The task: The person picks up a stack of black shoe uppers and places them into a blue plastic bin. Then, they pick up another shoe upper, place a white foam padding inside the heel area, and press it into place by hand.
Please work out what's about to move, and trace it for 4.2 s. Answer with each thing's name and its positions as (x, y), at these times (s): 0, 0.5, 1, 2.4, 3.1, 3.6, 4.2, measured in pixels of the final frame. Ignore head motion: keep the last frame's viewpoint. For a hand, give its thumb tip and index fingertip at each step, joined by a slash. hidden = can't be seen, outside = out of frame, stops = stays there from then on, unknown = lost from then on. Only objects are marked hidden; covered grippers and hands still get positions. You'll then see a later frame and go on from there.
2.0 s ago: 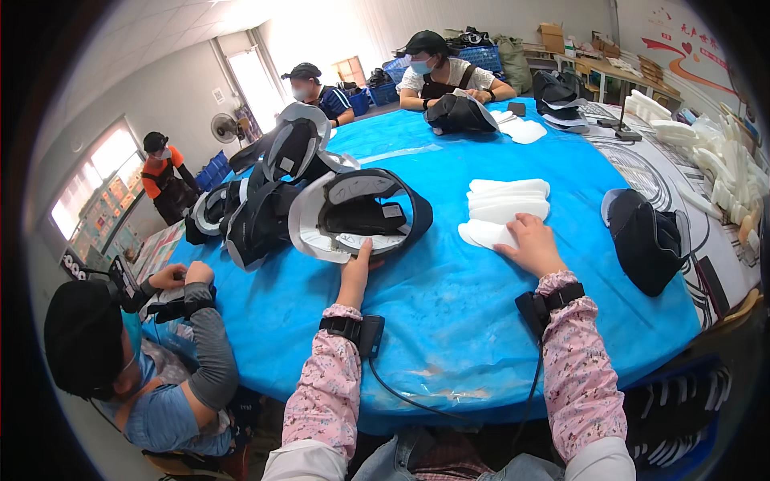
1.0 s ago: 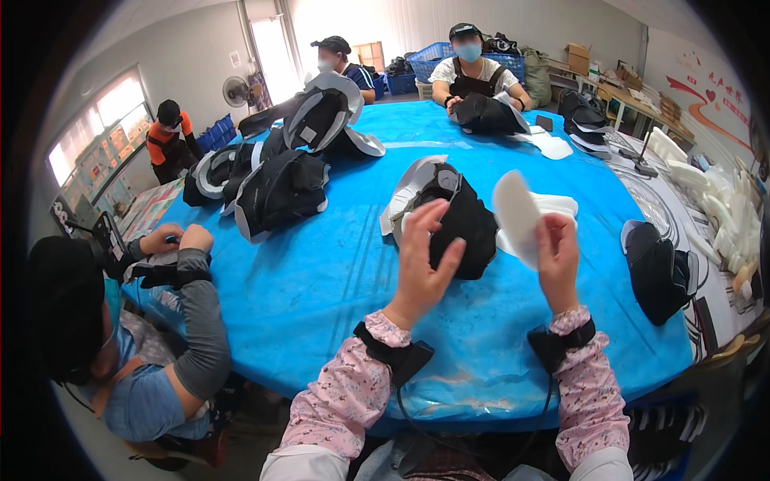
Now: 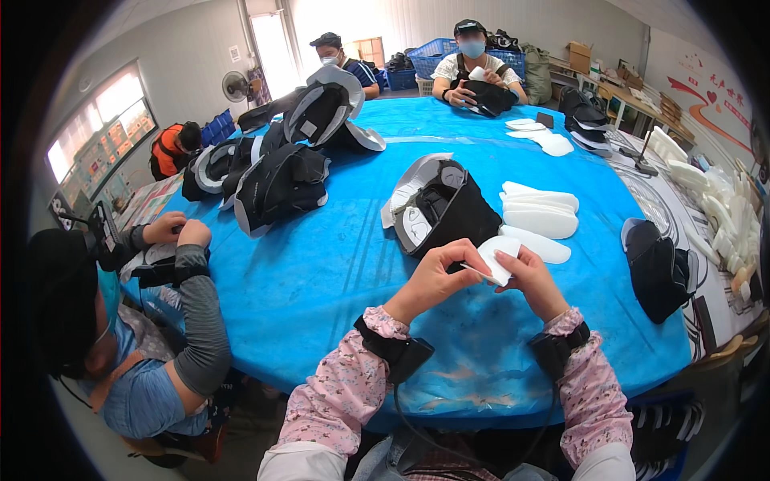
white foam heel padding: (497, 259) (492, 263) (488, 265) (482, 268) (479, 269) (493, 261) (502, 253)
left hand: (481, 278)/(487, 270) (495, 285)/(488, 246) (481, 257)/(476, 258) (479, 260)/(482, 250) (480, 261)/(481, 250) (408, 211)/(423, 216) (414, 233)/(406, 215)
right hand: (503, 249)/(491, 251) (502, 259)/(499, 245) (487, 264)/(506, 254) (494, 264)/(486, 268) (500, 260)/(492, 269) (522, 253)/(515, 275) (532, 247)/(525, 271)

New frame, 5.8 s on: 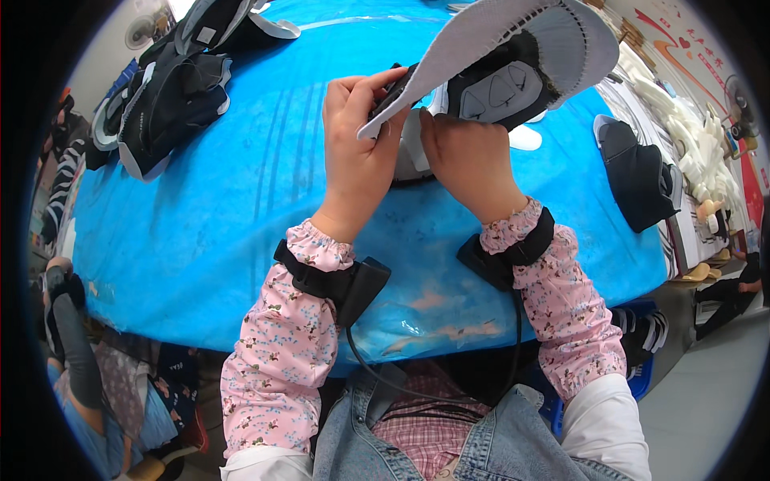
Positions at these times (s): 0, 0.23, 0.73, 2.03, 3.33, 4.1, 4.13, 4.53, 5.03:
black shoe upper with grey lining: (493, 84) (492, 86) (495, 86) (437, 73) (459, 111) (428, 94) (425, 91) (369, 82) (314, 100)
white foam heel padding: (411, 144) (411, 145) (412, 144) (413, 144) hidden (425, 144) (428, 141) (409, 136) (377, 137)
left hand: (406, 105)/(402, 77) (408, 106)/(402, 77) (409, 107)/(402, 81) (419, 151)/(418, 112) (433, 152)/(425, 119) (409, 144)/(403, 112) (401, 144)/(396, 112) (396, 136)/(388, 106) (348, 139)/(347, 121)
right hand: (424, 121)/(443, 142) (422, 121)/(441, 143) (422, 121)/(441, 143) (426, 136)/(422, 127) (462, 134)/(458, 129) (456, 147)/(485, 149) (455, 148)/(482, 149) (431, 124)/(439, 120) (428, 131)/(426, 109)

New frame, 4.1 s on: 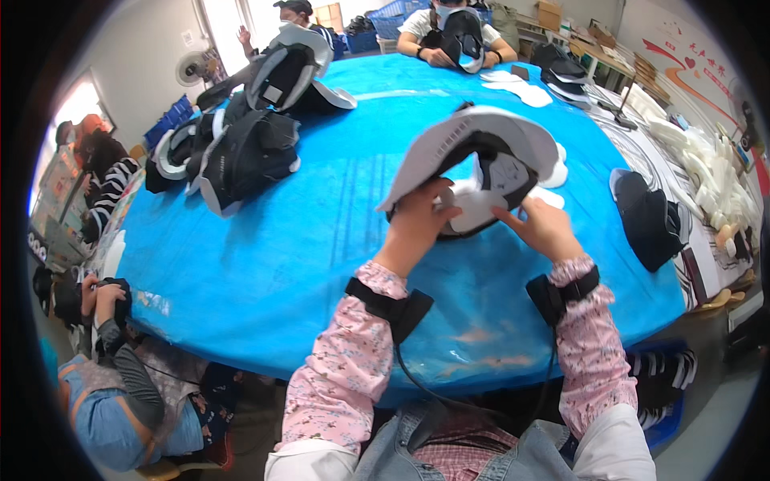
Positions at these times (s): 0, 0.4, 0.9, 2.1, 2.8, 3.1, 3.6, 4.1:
black shoe upper with grey lining: (472, 166) (426, 159) (381, 171) (370, 175) (401, 165) (449, 128) (462, 184) (464, 213)
white foam heel padding: (474, 208) (460, 204) (434, 204) (422, 217) (459, 201) (500, 205) hidden hidden
left hand: (453, 211)/(449, 184) (450, 205)/(443, 179) (410, 205)/(409, 189) (402, 194)/(395, 179) (459, 232)/(456, 214) (472, 227)/(475, 220) (478, 211)/(467, 217) (462, 192)/(449, 221)
right hand: (496, 213)/(518, 213) (476, 193)/(482, 190) (474, 199)/(472, 181) (453, 198)/(447, 174) (479, 195)/(483, 181) (506, 179)/(503, 193) (488, 183)/(499, 210) (480, 184)/(486, 219)

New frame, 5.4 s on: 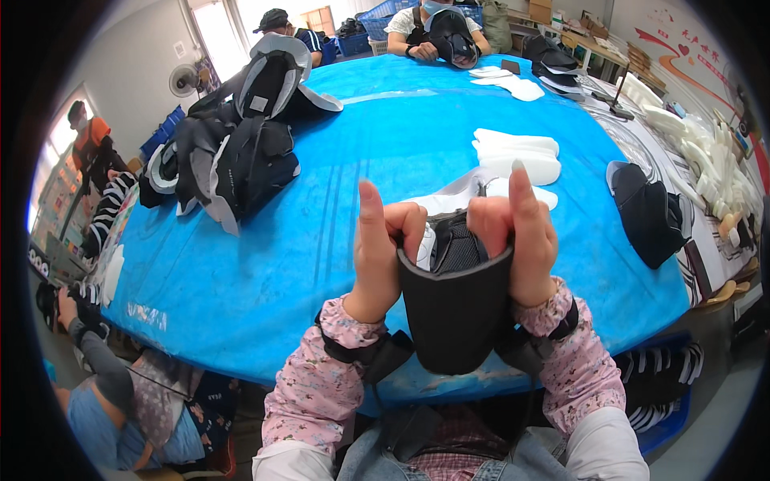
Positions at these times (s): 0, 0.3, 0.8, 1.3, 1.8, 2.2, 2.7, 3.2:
black shoe upper with grey lining: (455, 271) (445, 255) (522, 166) (481, 120) (439, 116) (381, 108) (369, 107) (381, 106)
white foam heel padding: hidden hidden hidden (416, 203) (423, 207) (394, 206) (390, 204) (373, 185)
left hand: (361, 181)/(403, 255) (340, 180)/(389, 253) (451, 210)/(491, 285) (369, 187)/(433, 186) (358, 200)/(424, 192) (357, 217)/(405, 210) (366, 219)/(388, 215) (346, 180)/(392, 163)
right hand: (530, 174)/(503, 250) (505, 170)/(478, 217) (518, 201)/(530, 214) (410, 241)/(417, 203) (418, 248)/(413, 226) (399, 268)/(373, 238) (399, 268)/(374, 241) (416, 257)/(426, 250)

